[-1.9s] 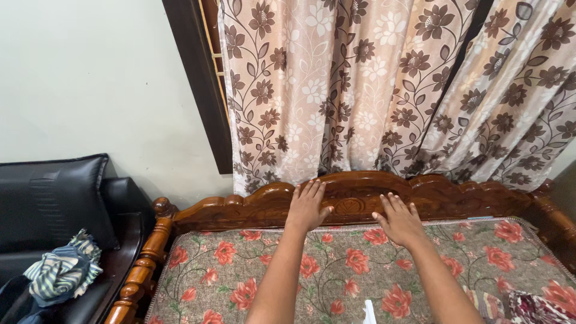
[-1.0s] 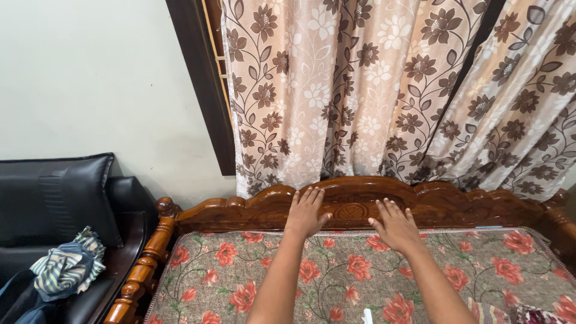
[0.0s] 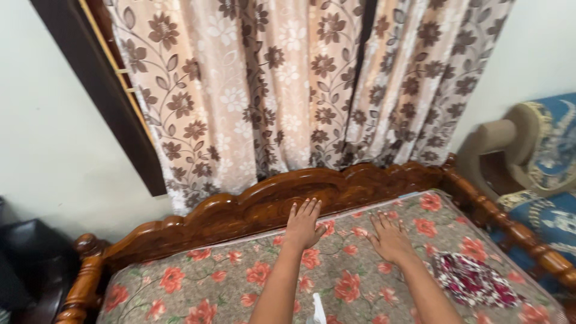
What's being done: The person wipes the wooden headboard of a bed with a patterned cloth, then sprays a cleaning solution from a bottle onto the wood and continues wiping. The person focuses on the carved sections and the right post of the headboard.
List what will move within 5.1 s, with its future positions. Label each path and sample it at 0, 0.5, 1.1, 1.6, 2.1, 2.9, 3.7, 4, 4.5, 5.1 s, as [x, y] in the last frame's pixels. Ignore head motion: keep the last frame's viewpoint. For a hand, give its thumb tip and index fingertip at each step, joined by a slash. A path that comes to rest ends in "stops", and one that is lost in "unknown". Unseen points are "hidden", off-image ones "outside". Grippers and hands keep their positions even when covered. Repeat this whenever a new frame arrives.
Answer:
small striped cloth: [420, 271] [420, 271] [420, 271] [420, 271] [420, 271] [420, 271] [432, 270] [419, 243] [349, 221] [309, 201]
left hand: [325, 227]/[317, 200] [365, 247]/[359, 218] [452, 265]/[441, 235] [447, 273]/[437, 246] [429, 282]/[421, 257] [415, 295]/[407, 273] [432, 289]/[414, 254] [410, 252]/[402, 240] [343, 211]/[342, 210] [294, 211]/[281, 197]
right hand: [368, 235]/[373, 215] [432, 267]/[441, 245] [517, 290]/[524, 269] [504, 293]/[507, 274] [454, 301]/[454, 280] [420, 310]/[421, 296] [435, 256]/[432, 254] [435, 222]/[430, 218] [353, 228]/[355, 208] [315, 202]/[311, 190]

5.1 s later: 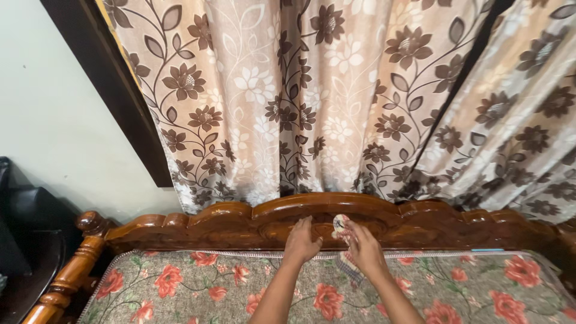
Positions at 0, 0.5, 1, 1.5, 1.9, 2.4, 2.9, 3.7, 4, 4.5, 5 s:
small striped cloth: [343, 234] [323, 200] [358, 202] [365, 205] [407, 229] [422, 231] [404, 214] [440, 213] [450, 228] [432, 208] [456, 218]
left hand: [321, 239]/[308, 216] [317, 235]/[307, 202] [311, 236]/[305, 201] [346, 235]/[348, 203] [367, 240]/[359, 197] [369, 228]/[374, 198] [390, 247]/[390, 206] [423, 232]/[431, 206] [425, 218]/[407, 194] [429, 232]/[421, 199] [427, 234]/[429, 197]
right hand: [351, 237]/[349, 220] [330, 216]/[312, 202] [365, 218]/[355, 193] [366, 221]/[364, 204] [392, 225]/[392, 205] [410, 233]/[408, 217] [403, 227]/[400, 210] [441, 219]/[445, 210] [446, 239]/[457, 222] [439, 220]/[435, 203] [457, 231]/[459, 216]

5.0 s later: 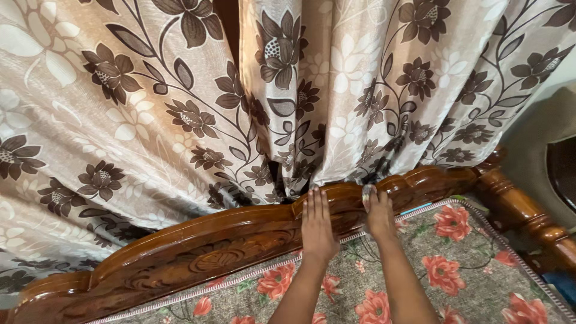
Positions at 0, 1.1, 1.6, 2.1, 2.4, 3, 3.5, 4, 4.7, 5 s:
small striped cloth: [369, 194] [377, 191] [364, 185] [375, 194] [429, 187] [405, 186] [419, 177] [451, 187] [431, 191] [448, 187]
left hand: [329, 235]/[320, 190] [345, 241]/[353, 187] [340, 237]/[350, 193] [343, 240]/[348, 195] [353, 234]/[358, 193] [399, 234]/[389, 188] [418, 220]/[416, 183] [429, 229]/[418, 178] [431, 231]/[418, 181] [425, 230]/[418, 182]
right hand: [373, 208]/[373, 188] [380, 208]/[380, 194] [370, 201]/[366, 182] [390, 214]/[382, 195] [426, 201]/[428, 192] [410, 206]/[404, 187] [427, 195]/[426, 183] [444, 204]/[456, 177] [435, 206]/[436, 176] [431, 206]/[456, 174]

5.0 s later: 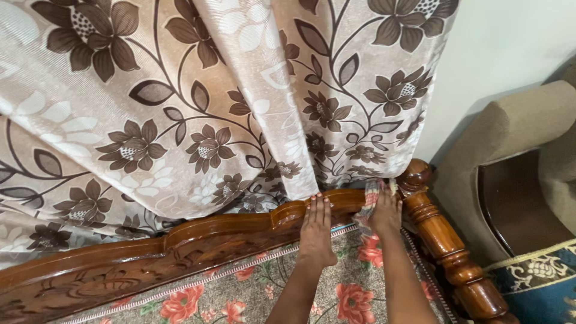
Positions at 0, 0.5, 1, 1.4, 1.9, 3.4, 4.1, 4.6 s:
small striped cloth: [374, 200] [338, 197] [307, 200] [314, 200] [331, 254] [419, 205] [414, 203] [400, 196]
left hand: [327, 253]/[324, 200] [325, 251]/[323, 204] [300, 258]/[286, 206] [302, 258]/[287, 205] [317, 275]/[298, 226] [396, 224]/[396, 194] [371, 233]/[366, 190] [369, 232]/[366, 189]
right hand: [355, 220]/[384, 185] [340, 220]/[340, 190] [311, 216]/[306, 188] [311, 220]/[313, 199] [336, 246]/[341, 233] [408, 225]/[412, 200] [409, 222]/[415, 201] [384, 210]/[380, 188]

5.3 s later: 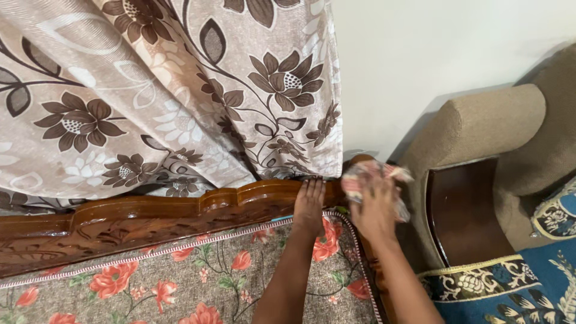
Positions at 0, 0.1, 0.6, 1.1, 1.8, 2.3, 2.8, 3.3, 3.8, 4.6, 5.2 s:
small striped cloth: [373, 182] [363, 170] [359, 170] [379, 203] [356, 198] [361, 194] [368, 228] [364, 201] [376, 234] [365, 208] [378, 249]
left hand: [319, 231]/[322, 183] [318, 233]/[321, 182] [320, 233]/[320, 182] [356, 244]/[354, 204] [355, 203]/[354, 210] [360, 196]/[353, 204] [355, 234]/[350, 230] [370, 205]/[363, 207] [367, 241]/[359, 238] [369, 215]/[346, 210] [386, 260]/[372, 261]
right hand: [357, 202]/[363, 175] [350, 187]/[352, 166] [364, 165]/[382, 153] [367, 211]/[388, 200] [356, 211]/[377, 196] [365, 206]/[376, 187] [365, 243]/[370, 232] [371, 208]/[378, 192] [375, 243]/[380, 219] [368, 216]/[383, 203] [384, 266]/[401, 246]

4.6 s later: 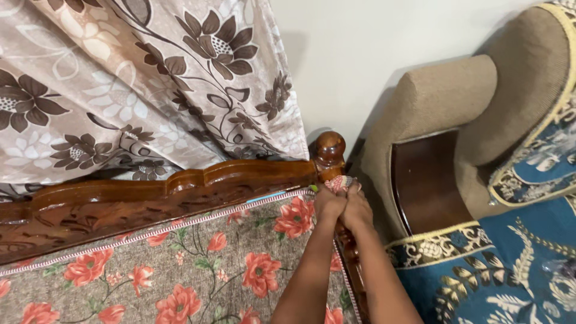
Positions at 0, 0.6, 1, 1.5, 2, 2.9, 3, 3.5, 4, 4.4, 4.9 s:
small striped cloth: [339, 184] [353, 223] [353, 226] [347, 229] [349, 224] [350, 220] [352, 218] [341, 222] [349, 210] [353, 233] [348, 239]
left hand: [343, 191]/[322, 188] [360, 234]/[348, 235] [362, 234]/[332, 223] [347, 230]/[323, 220] [344, 216]/[332, 213] [341, 224]/[336, 213] [338, 224]/[336, 215] [328, 225]/[333, 216] [343, 223]/[339, 215] [344, 234]/[351, 241] [353, 241]/[351, 237]
right hand: [342, 192]/[357, 180] [358, 239]/[375, 220] [354, 240]/[372, 217] [355, 234]/[351, 225] [346, 247]/[361, 218] [346, 227]/[347, 219] [339, 229]/[337, 224] [335, 230]/[367, 211] [352, 210]/[372, 205] [348, 252]/[378, 235] [359, 249]/[369, 240]

